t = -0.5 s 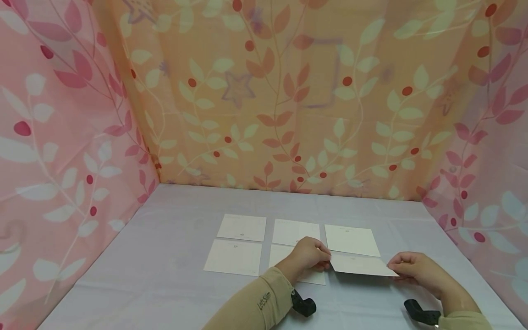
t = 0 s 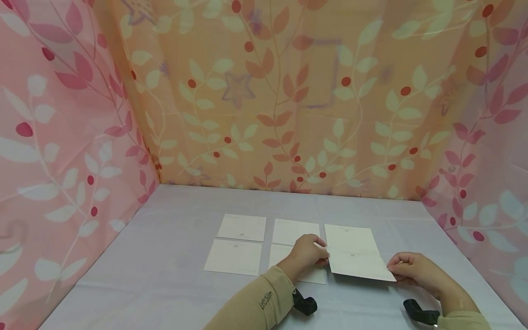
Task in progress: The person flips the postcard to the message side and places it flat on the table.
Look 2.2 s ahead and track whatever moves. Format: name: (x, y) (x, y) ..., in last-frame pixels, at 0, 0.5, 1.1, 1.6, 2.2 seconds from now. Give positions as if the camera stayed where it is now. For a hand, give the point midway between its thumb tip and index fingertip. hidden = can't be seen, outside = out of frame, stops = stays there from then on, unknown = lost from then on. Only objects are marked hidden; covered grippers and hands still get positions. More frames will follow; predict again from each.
white postcard: (359, 263) (360, 265) (360, 270) stops

